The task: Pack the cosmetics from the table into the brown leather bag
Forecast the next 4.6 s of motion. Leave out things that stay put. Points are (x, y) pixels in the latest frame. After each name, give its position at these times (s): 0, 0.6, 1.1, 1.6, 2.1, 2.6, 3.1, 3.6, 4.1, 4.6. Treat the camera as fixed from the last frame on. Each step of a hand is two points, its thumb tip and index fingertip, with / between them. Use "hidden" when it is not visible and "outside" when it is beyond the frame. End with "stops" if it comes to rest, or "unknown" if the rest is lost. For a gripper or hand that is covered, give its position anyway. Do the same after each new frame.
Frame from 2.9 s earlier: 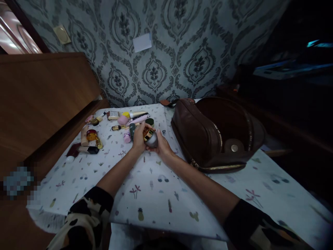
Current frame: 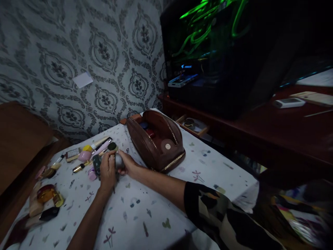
frosted jar with gold lid: (117, 162) (116, 150) (113, 140) (118, 134) (141, 115) (141, 125) (136, 129) (138, 128) (139, 132) (139, 132)
left hand: (112, 156)/(116, 152) (108, 146)/(112, 142) unknown
right hand: (118, 150)/(114, 156) (119, 139)/(112, 145) (115, 130)/(115, 124) (124, 120)/(118, 126) (145, 107)/(143, 111) (137, 128)/(141, 119) (137, 135)/(133, 128) (137, 130)/(136, 124) (137, 126)/(141, 122) (140, 139)/(136, 127)

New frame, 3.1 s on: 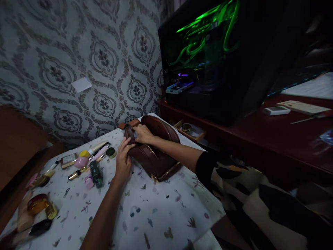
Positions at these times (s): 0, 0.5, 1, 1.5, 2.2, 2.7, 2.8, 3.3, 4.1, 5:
left hand: (129, 153)/(136, 146) (129, 152)/(136, 146) (129, 152)/(136, 145) (129, 153)/(136, 146) (129, 154)/(136, 145) (129, 154)/(137, 145) (128, 154)/(137, 145) (129, 154)/(137, 145) (129, 155)/(137, 146) (137, 133)/(140, 134)
right hand: (136, 140)/(132, 133) (136, 135)/(135, 129) (136, 131)/(140, 127) (139, 144)/(135, 132) (136, 141)/(135, 132) (137, 142)/(136, 133) (135, 138)/(138, 128) (140, 129)/(143, 127) (136, 136)/(143, 127) (141, 128)/(144, 126)

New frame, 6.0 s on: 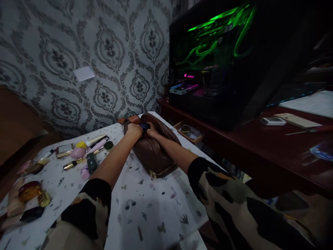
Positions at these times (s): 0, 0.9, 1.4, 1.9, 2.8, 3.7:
left hand: (143, 134)/(142, 129) (142, 137)/(142, 133) (136, 125)/(142, 126) (138, 130)/(136, 134) (138, 134)/(140, 135) (140, 138)/(140, 133)

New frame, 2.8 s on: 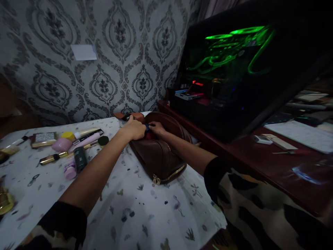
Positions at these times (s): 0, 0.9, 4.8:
left hand: (141, 132)/(142, 133) (142, 137)/(141, 131) (161, 150)/(154, 133)

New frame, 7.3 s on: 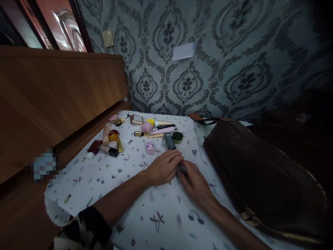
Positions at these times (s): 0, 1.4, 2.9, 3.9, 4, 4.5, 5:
pink cosmetic tube: (150, 147) (173, 170) (179, 166) (183, 165) (184, 165) (180, 164) (217, 163)
left hand: (174, 166)/(184, 158) (175, 162)/(169, 163) (172, 169)/(174, 163) (178, 168)/(181, 166) (179, 170)/(183, 166) (183, 171)/(180, 167) (193, 165)/(202, 160)
right hand: (179, 171)/(175, 162) (172, 174)/(171, 166) (188, 163)/(185, 166) (191, 165)/(188, 160) (193, 164)/(189, 161) (195, 165)/(194, 164) (269, 173)/(253, 152)

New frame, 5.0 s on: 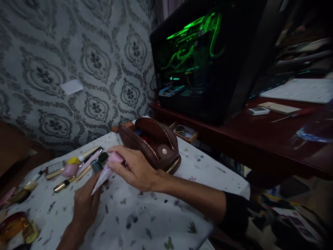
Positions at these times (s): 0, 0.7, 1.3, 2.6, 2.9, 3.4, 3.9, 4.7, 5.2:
pink cosmetic tube: (108, 170) (149, 119) (148, 123) (143, 128) (142, 129) (143, 130) (142, 130) (140, 131) (139, 130)
brown leather bag: (151, 146) (155, 151) (155, 152) (152, 151) (152, 152) (152, 152) (152, 152) (156, 150) (157, 150)
left hand: (99, 183)/(105, 173) (140, 153)/(144, 142) (142, 150)/(144, 143) (139, 155)/(141, 150) stops
right hand: (107, 166)/(104, 155) (145, 114)/(141, 110) (146, 118)/(142, 116) (139, 125)/(138, 126) (138, 125)/(138, 126) (141, 125)/(139, 126) unknown

